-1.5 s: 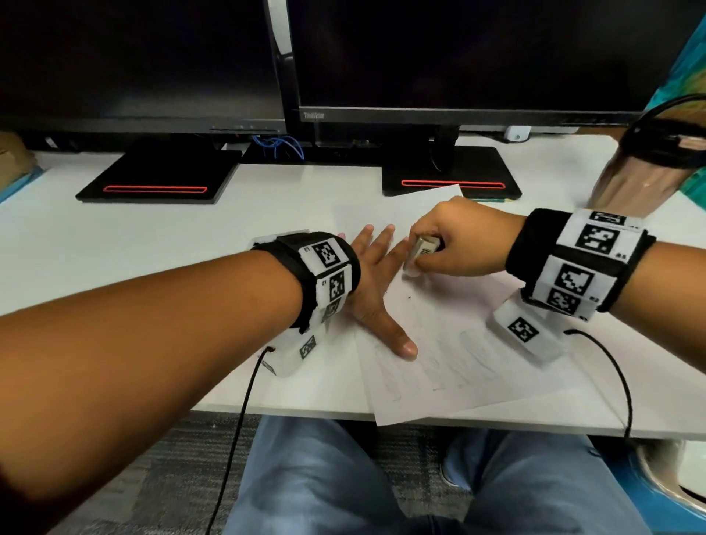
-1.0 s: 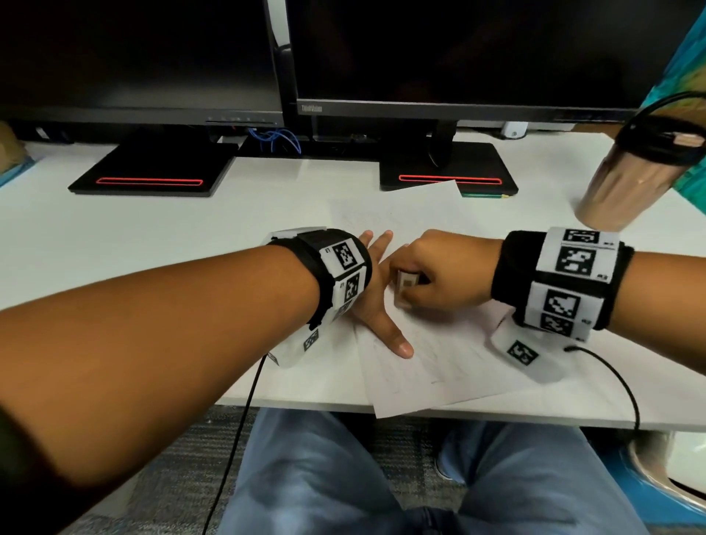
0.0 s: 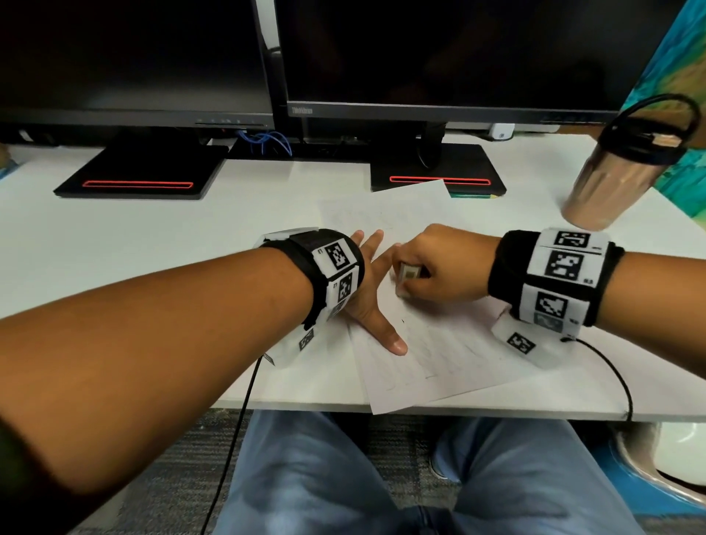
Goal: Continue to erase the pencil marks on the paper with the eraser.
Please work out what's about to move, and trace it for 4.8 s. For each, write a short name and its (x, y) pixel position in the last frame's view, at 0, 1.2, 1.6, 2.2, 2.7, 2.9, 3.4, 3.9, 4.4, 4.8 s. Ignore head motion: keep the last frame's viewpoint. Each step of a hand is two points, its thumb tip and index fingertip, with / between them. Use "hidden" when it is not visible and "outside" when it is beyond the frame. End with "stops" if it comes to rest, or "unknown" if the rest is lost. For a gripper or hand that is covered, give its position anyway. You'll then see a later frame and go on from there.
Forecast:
white eraser in a sleeve: (407, 277) (416, 292) (418, 289) (444, 263) (502, 284) (498, 245) (522, 253) (545, 247) (500, 248) (438, 297)
white paper sheet with pencil marks: (432, 293) (432, 292) (431, 291) (430, 293) (429, 291) (422, 287) (415, 285) (411, 291) (423, 298) (413, 298)
left hand: (398, 348)/(396, 243) (398, 348)/(395, 240) (397, 347)/(395, 240) (401, 349)/(392, 242) (383, 348)/(372, 271) (381, 328)/(382, 254) (380, 332)/(391, 255) (373, 350)/(385, 265) (384, 354)/(389, 263) (430, 365)/(433, 269)
right hand: (396, 286)/(402, 286) (402, 301)/(412, 297) (408, 295)/(418, 295) (430, 269)/(438, 276) (486, 289)/(494, 295) (478, 244)/(481, 253) (524, 249)/(518, 244) (538, 238)/(538, 239) (500, 242)/(501, 252) (430, 300)/(439, 305)

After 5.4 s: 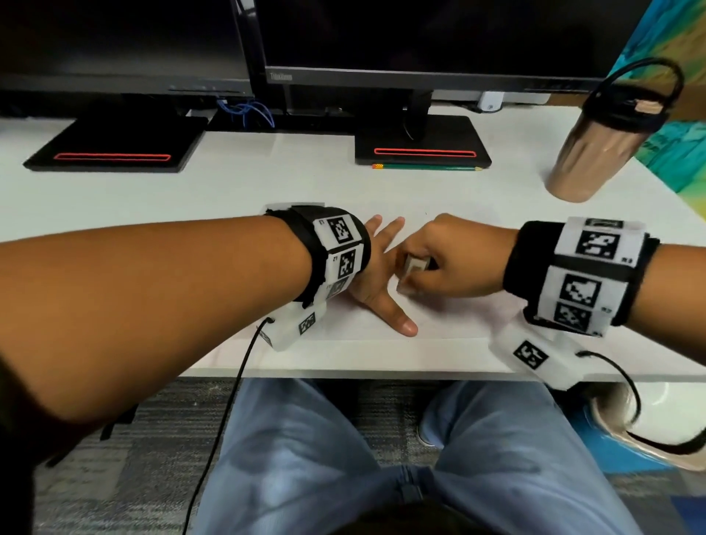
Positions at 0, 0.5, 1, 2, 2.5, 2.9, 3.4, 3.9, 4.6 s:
white eraser in a sleeve: (413, 271) (420, 278) (432, 264) (435, 281) (429, 283) (421, 301) (431, 303) (457, 269) (428, 283)
white paper sheet with pencil marks: (386, 270) (389, 270) (387, 269) (386, 271) (385, 273) (376, 271) (374, 272) (376, 270) (367, 269)
left hand: (409, 331)/(408, 247) (409, 331)/(416, 235) (411, 331)/(415, 232) (410, 333)/(415, 232) (409, 333)/(415, 233) (409, 332)/(415, 234) (407, 334)/(414, 231) (407, 330)/(411, 228) (408, 329)/(419, 247)
right hand: (402, 278)/(401, 284) (406, 284)/(413, 284) (416, 277)/(421, 281) (420, 293)/(424, 296) (413, 293)/(404, 305) (410, 305)/(415, 306) (416, 309)/(422, 310) (442, 276)/(446, 278) (419, 291)/(417, 283)

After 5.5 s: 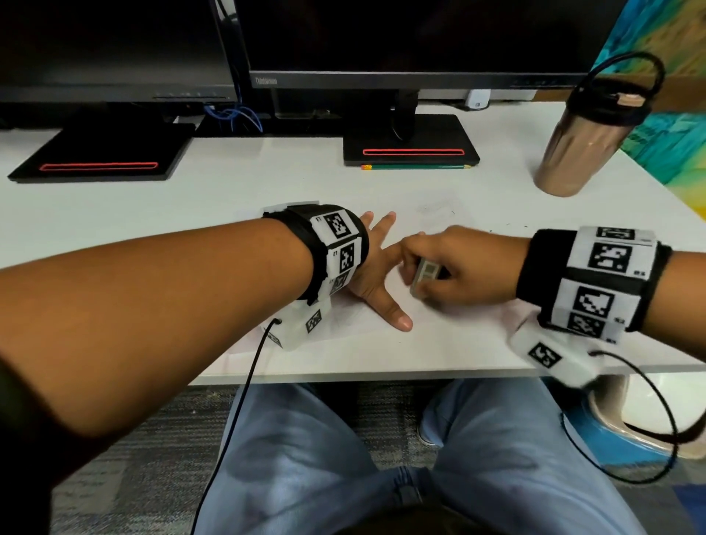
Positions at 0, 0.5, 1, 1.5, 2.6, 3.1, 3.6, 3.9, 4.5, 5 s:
white eraser in a sleeve: (425, 277) (426, 286) (461, 243) (440, 279) (457, 274) (461, 280) (438, 250) (439, 259) (437, 284) (447, 285)
white paper sheet with pencil marks: (351, 270) (350, 271) (355, 272) (361, 275) stops
left hand: (404, 328)/(413, 238) (405, 329)/(417, 231) (413, 325)/(418, 226) (423, 325)/(426, 246) (426, 326)/(438, 236) (426, 326)/(440, 233) (430, 316)/(426, 234) (428, 319)/(424, 238) (428, 319)/(429, 229) (427, 319)/(431, 223)
right hand: (411, 290)/(407, 281) (415, 296)/(410, 287) (446, 259)/(445, 253) (428, 288)/(424, 280) (443, 285)/(440, 279) (448, 293)/(451, 287) (427, 259)/(425, 254) (429, 271)/(427, 264) (427, 290)/(424, 281) (432, 297)/(437, 288)

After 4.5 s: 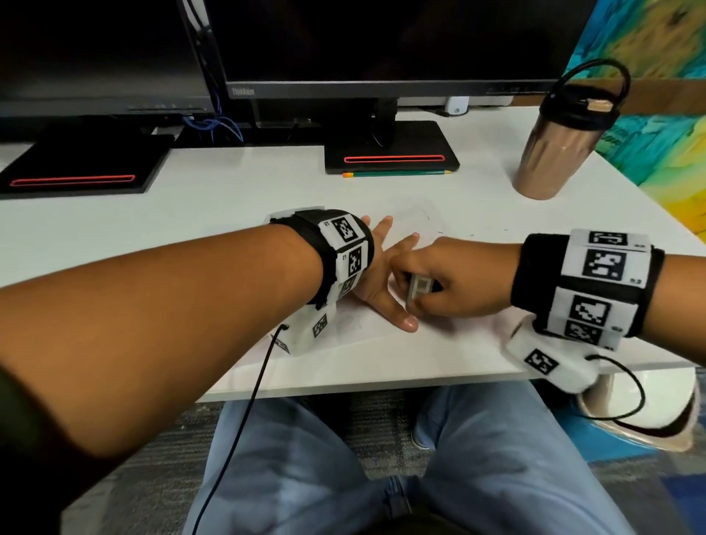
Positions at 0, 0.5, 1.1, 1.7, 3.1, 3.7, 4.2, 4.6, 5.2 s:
white eraser in a sleeve: (419, 291) (429, 292) (448, 218) (414, 242) (418, 247) (420, 255) (421, 268) (422, 283) (421, 231)
white paper sheet with pencil marks: (346, 279) (345, 278) (326, 275) (338, 272) (337, 272) (334, 272) (330, 269) (331, 270) (314, 277)
left hand: (411, 326)/(411, 235) (410, 326)/(413, 229) (395, 324)/(395, 229) (408, 318)/(403, 227) (409, 317)/(403, 225) (408, 317)/(403, 223) stops
right hand: (409, 297)/(406, 289) (414, 304)/(418, 295) (434, 233)/(429, 226) (403, 254)/(406, 247) (407, 262)/(407, 254) (410, 268)/(409, 260) (407, 283)/(411, 276) (408, 298)/(411, 291) (408, 248)/(407, 239)

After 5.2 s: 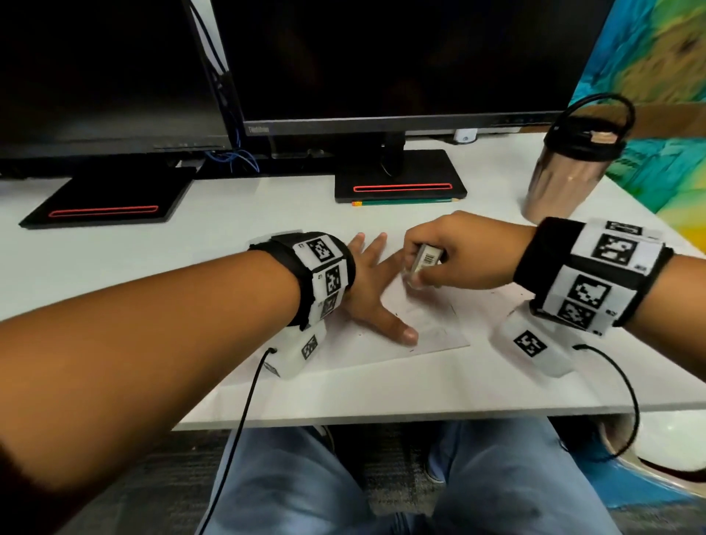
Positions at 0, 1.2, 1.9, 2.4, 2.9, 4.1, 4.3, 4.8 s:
white eraser in a sleeve: (424, 263) (415, 279) (413, 301) (421, 291) (429, 281) (430, 270) (427, 292) (424, 302)
left hand: (410, 343)/(403, 250) (410, 349)/(406, 263) (409, 349)/(406, 261) (410, 349)/(409, 256) (409, 349)/(410, 254) (431, 343)/(423, 258) (428, 344)/(419, 271) (427, 346)/(420, 271)
right hand: (410, 280)/(410, 270) (405, 295)/(404, 289) (405, 309)/(401, 303) (412, 303)/(407, 297) (416, 300)/(413, 295) (419, 281)/(421, 275) (417, 303)/(417, 298) (418, 308)/(416, 303)

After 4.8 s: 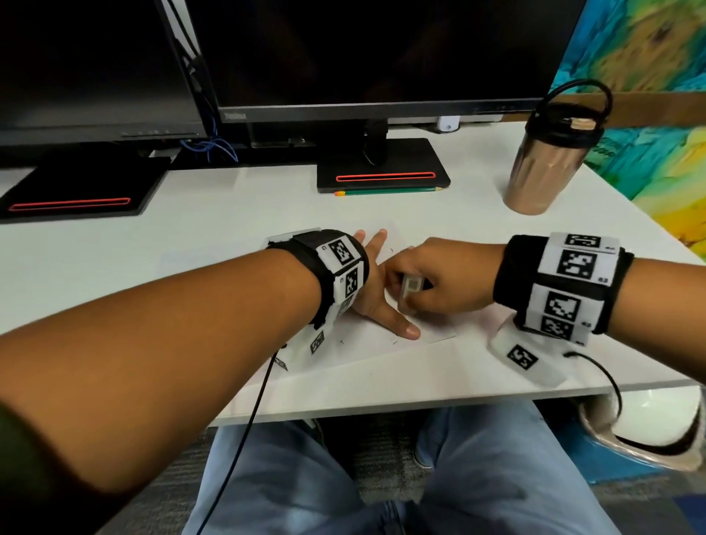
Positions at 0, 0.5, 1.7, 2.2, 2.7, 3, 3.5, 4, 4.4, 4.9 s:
white eraser in a sleeve: (409, 291) (419, 273) (420, 294) (427, 292) (425, 275) (435, 294) (436, 278) (425, 292) (428, 296) (424, 312)
white paper sheet with pencil marks: (309, 298) (308, 298) (307, 298) (308, 298) (307, 298) (306, 298) (305, 306) (310, 337) (314, 341) (313, 342)
left hand: (412, 335)/(405, 260) (415, 336)/(406, 250) (414, 336)/(406, 252) (414, 336)/(407, 246) (414, 335)/(407, 246) (414, 335)/(408, 244) (389, 342)/(407, 261) (410, 347)/(425, 272) (411, 349)/(422, 277) (409, 349)/(418, 282)
right hand: (403, 297)/(401, 292) (410, 281)/(407, 279) (410, 308)/(406, 302) (416, 310)/(412, 303) (418, 291)/(415, 289) (427, 315)/(424, 312) (417, 289)/(420, 285) (414, 301)/(415, 293) (417, 309)/(416, 300) (414, 325)/(411, 317)

